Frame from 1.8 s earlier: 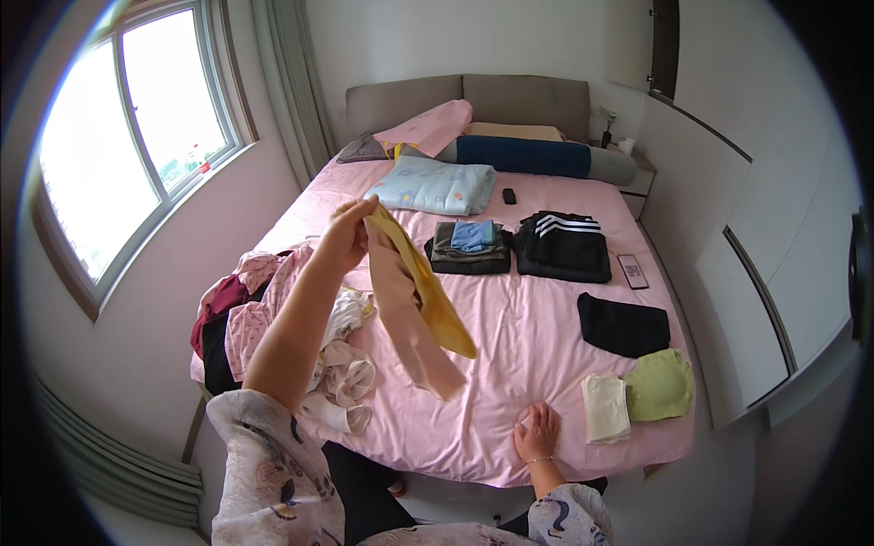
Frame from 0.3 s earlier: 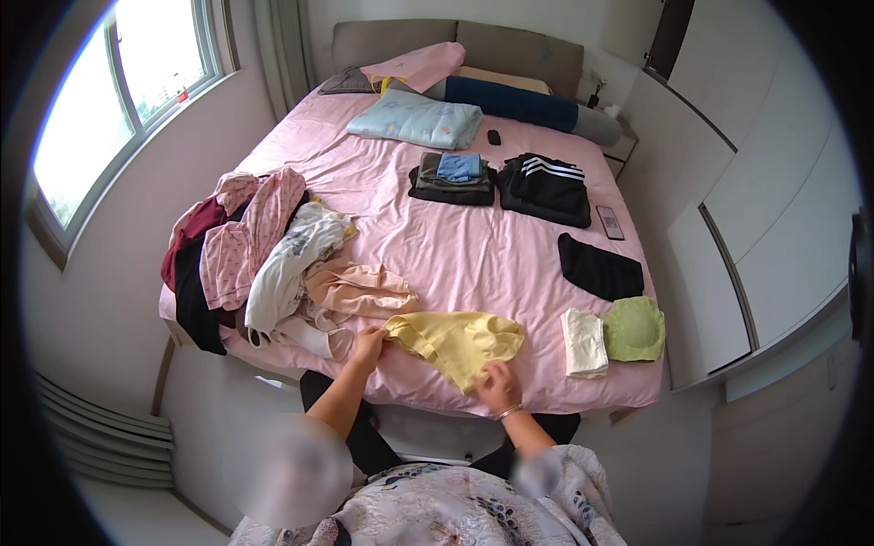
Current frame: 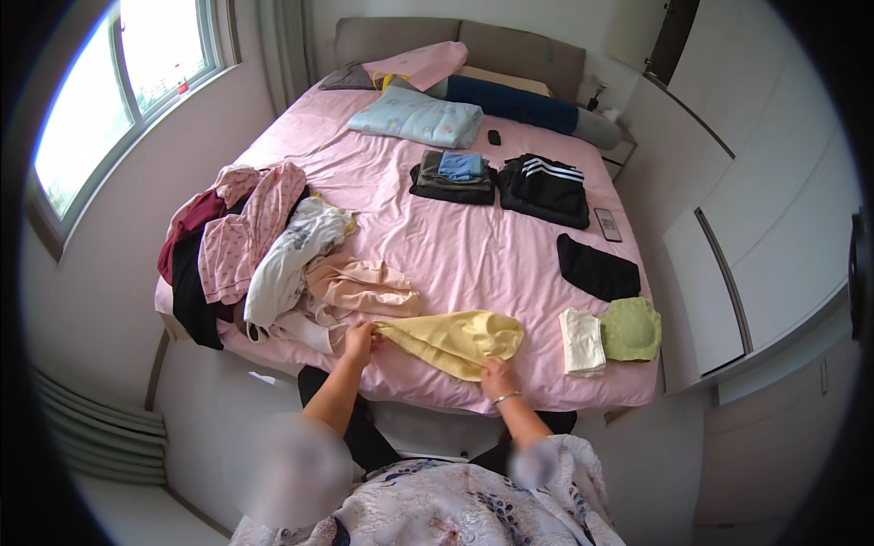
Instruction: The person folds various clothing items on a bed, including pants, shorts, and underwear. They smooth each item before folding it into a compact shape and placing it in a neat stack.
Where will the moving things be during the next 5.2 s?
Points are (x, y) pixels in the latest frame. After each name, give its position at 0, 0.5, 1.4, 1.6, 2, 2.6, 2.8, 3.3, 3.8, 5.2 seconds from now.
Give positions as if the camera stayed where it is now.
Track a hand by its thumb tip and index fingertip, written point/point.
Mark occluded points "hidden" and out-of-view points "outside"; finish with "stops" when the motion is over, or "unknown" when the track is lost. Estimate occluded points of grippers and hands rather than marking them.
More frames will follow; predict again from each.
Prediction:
yellow underwear: (455, 341) (486, 291) (486, 327) (479, 329) (479, 330) (481, 336) (479, 337) (476, 339) (480, 328) (474, 332)
left hand: (373, 322)/(375, 322) (375, 256)/(382, 260) (433, 288)/(425, 276) (421, 332)/(416, 326) (432, 332)/(435, 331) (429, 300)/(431, 302) (433, 291)/(431, 293) (428, 294)/(428, 293) (424, 278)/(423, 281) (453, 295)/(447, 287)
right hand: (489, 367)/(486, 360) (587, 278)/(581, 274) (547, 293)/(553, 283) (547, 342)/(551, 340) (510, 364)/(510, 367) (541, 342)/(532, 350) (541, 318)/(538, 323) (533, 316)/(533, 316) (543, 297)/(543, 295) (448, 387)/(440, 388)

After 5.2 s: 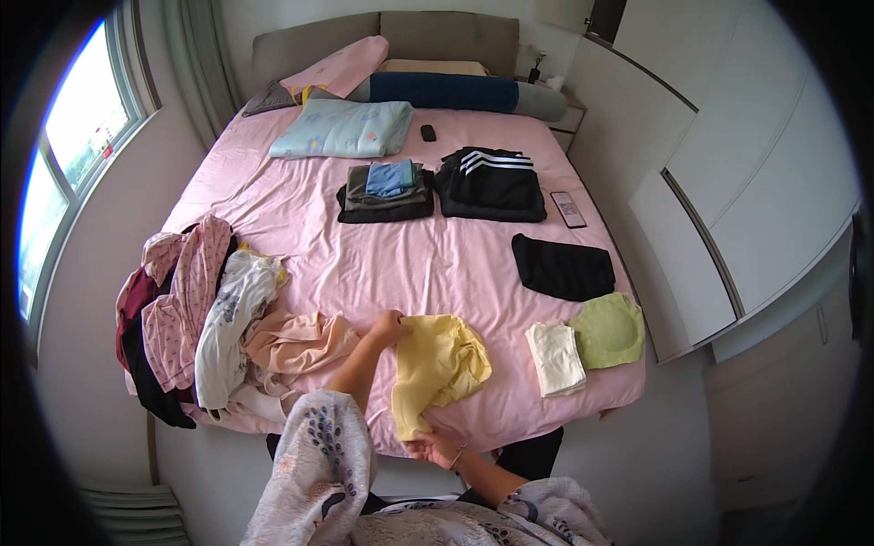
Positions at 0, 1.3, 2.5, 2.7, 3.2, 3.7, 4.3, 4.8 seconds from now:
left hand: (409, 327)/(402, 317) (373, 410)/(373, 412) (383, 394)/(376, 386) (396, 397)/(389, 381) (416, 419)/(406, 411) (439, 433)/(437, 427) (391, 427)/(383, 420) (403, 414)/(416, 405)
right hand: (420, 429)/(413, 430) (506, 397)/(507, 401) (455, 398)/(456, 386) (494, 390)/(495, 386) (472, 397)/(472, 399) (467, 331)/(460, 324) (480, 330)/(476, 324) (469, 417)/(457, 410)

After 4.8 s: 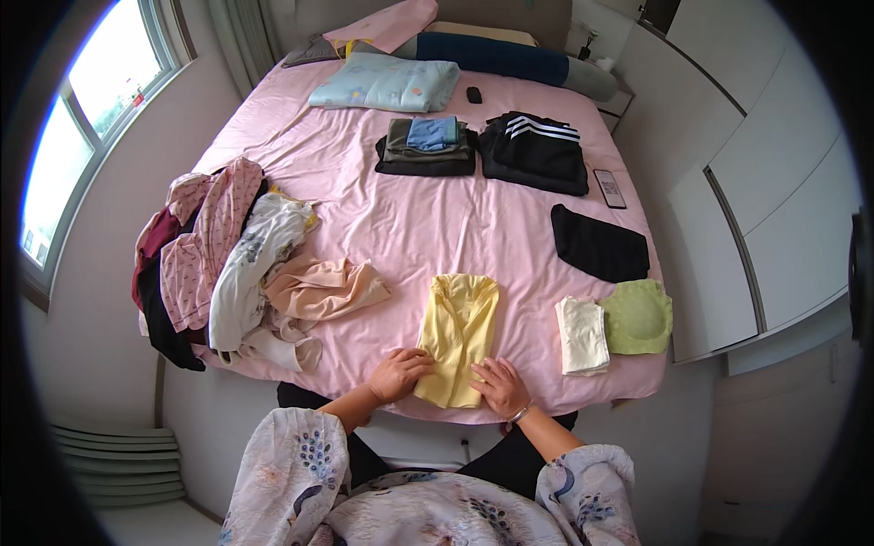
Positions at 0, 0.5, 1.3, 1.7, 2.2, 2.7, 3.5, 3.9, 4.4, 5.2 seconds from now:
yellow underwear: (457, 339) (458, 328) (459, 300) (459, 304) (549, 333) (588, 334) stops
peach underwear: (324, 289) (324, 289) (324, 289) (324, 289) (324, 289) (324, 289) (320, 286) (394, 324) (425, 339) (430, 336)
left hand: (418, 376)/(433, 367) (421, 354)/(417, 340) (422, 283)/(426, 287) (435, 297)/(438, 305) (521, 302)/(523, 299) (565, 307)/(560, 295) (354, 311)/(350, 294) (433, 356)/(434, 351) (369, 329)/(361, 312) (370, 291)/(371, 291)
right hand: (485, 387)/(474, 378) (494, 361)/(502, 350) (501, 290)/(506, 291) (482, 299)/(485, 305) (559, 354)/(556, 350) (586, 364)/(579, 365) (504, 341)/(500, 347) (508, 346)/(503, 351) (498, 345)/(501, 346) (494, 320)/(493, 320)

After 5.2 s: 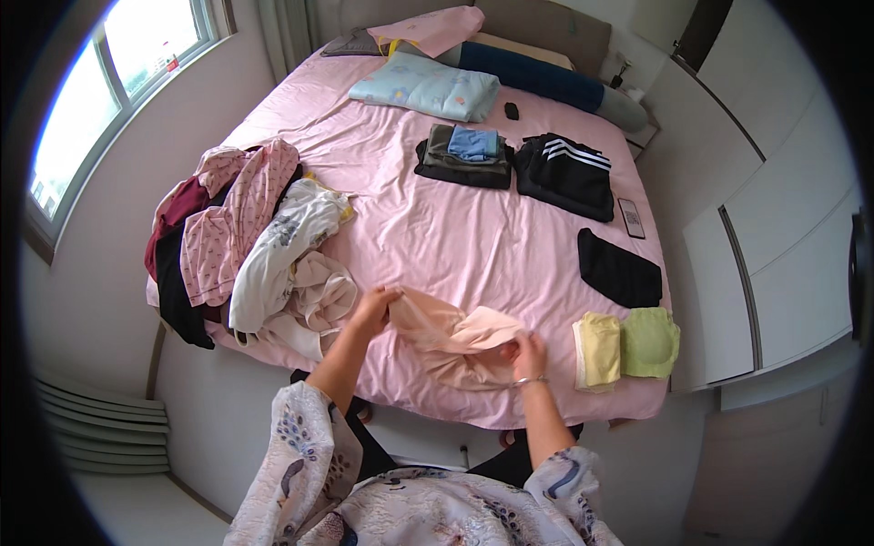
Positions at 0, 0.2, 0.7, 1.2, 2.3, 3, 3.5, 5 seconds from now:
peach underwear: (455, 339) (493, 279) (472, 281) (459, 309) (441, 321) (463, 319) (463, 321) (460, 331)
left hand: (399, 288)/(401, 288) (397, 215)/(397, 215) (375, 297)/(374, 296) (380, 344)/(379, 343) (375, 364)/(374, 364) (460, 377)/(462, 366) (407, 353)/(411, 338) (419, 326)/(413, 327)
right hand: (518, 329)/(517, 328) (596, 266)/(593, 267) (560, 332)/(558, 332) (535, 364)/(532, 365) (458, 377)/(465, 367) (522, 347)/(520, 348) (514, 347)/(514, 339) (501, 339)/(505, 348)

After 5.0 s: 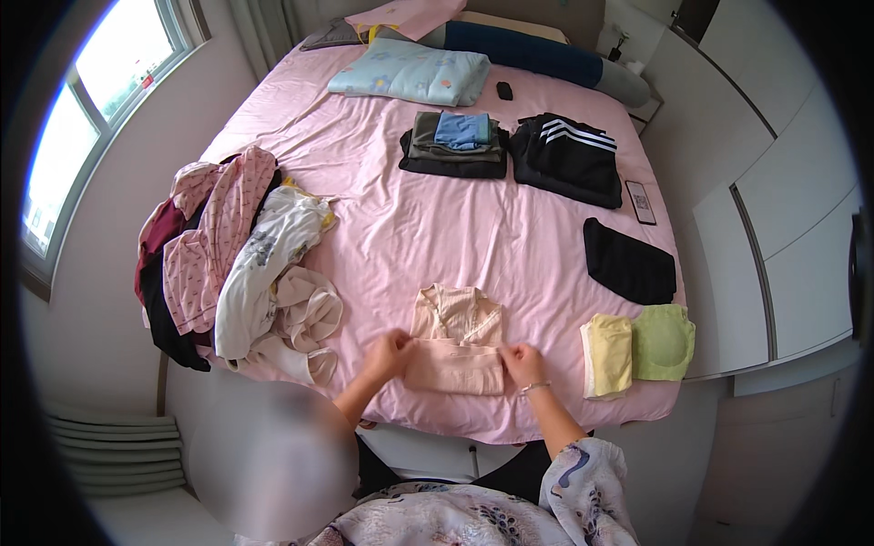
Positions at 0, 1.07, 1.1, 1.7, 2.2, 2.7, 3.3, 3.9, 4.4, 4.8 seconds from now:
peach underwear: (456, 343) (452, 365) (452, 365) (453, 361) (624, 345) (603, 352) (612, 354) stops
white printed shirt: (266, 258) (266, 258) (266, 258) (266, 258) (266, 258) (266, 258) (266, 258) (270, 256) (267, 261) (218, 232)
left hand: (412, 339)/(407, 339) (425, 383)/(438, 371) (432, 386)/(445, 374) (421, 364)/(420, 361) (603, 310)/(606, 301) (560, 320)/(562, 309) (376, 389)/(375, 376) (255, 303)/(245, 293) (222, 251)/(231, 264) (135, 210)/(137, 197)
right hand: (503, 347)/(507, 355) (498, 369)/(490, 357) (493, 370)/(483, 358) (482, 357)/(481, 360) (616, 379)/(613, 378) (599, 390)/(593, 389) (492, 376)/(502, 357) stops

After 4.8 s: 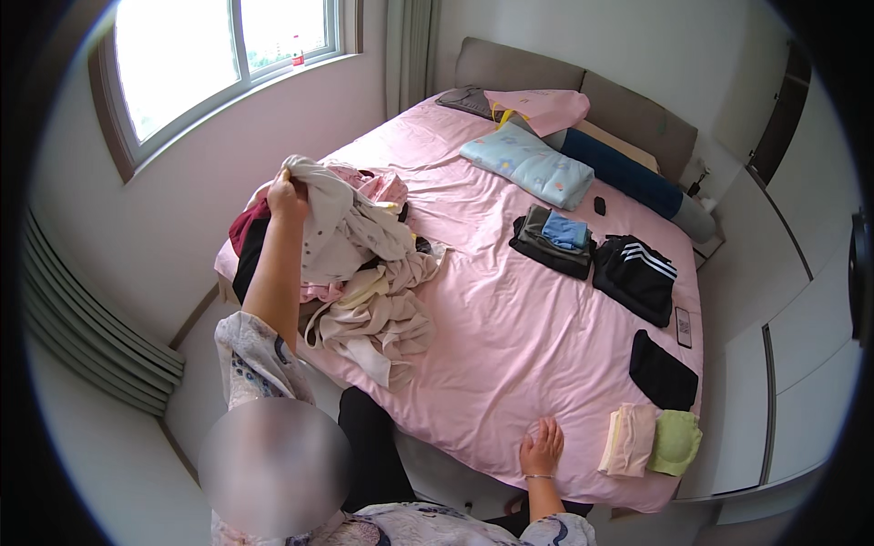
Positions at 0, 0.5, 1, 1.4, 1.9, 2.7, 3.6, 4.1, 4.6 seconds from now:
white printed shirt: (345, 228) (349, 176) (348, 214) stops
pale beige undergarment: (385, 329) (385, 329) (385, 329) (385, 329) (399, 327) (386, 302) stops
cream bra: (362, 288) (362, 288) (371, 281) (467, 308) (477, 321) (486, 319) (504, 402) (511, 409) (514, 413)
left hand: (286, 167)/(292, 158) (287, 111)/(294, 105) (366, 291)/(358, 281) (494, 364)/(483, 331) (373, 339)/(366, 329) (480, 350)/(474, 349) (462, 426)/(467, 417) (439, 414)/(440, 415) (434, 402)/(440, 406)
right hand: (529, 438)/(544, 421) (529, 438)/(545, 420) (531, 437)/(546, 420) (531, 438)/(546, 421) (525, 447)/(541, 429) (524, 451)/(540, 432) (559, 416)/(551, 412) (551, 432)/(556, 434) (592, 451)/(576, 436)

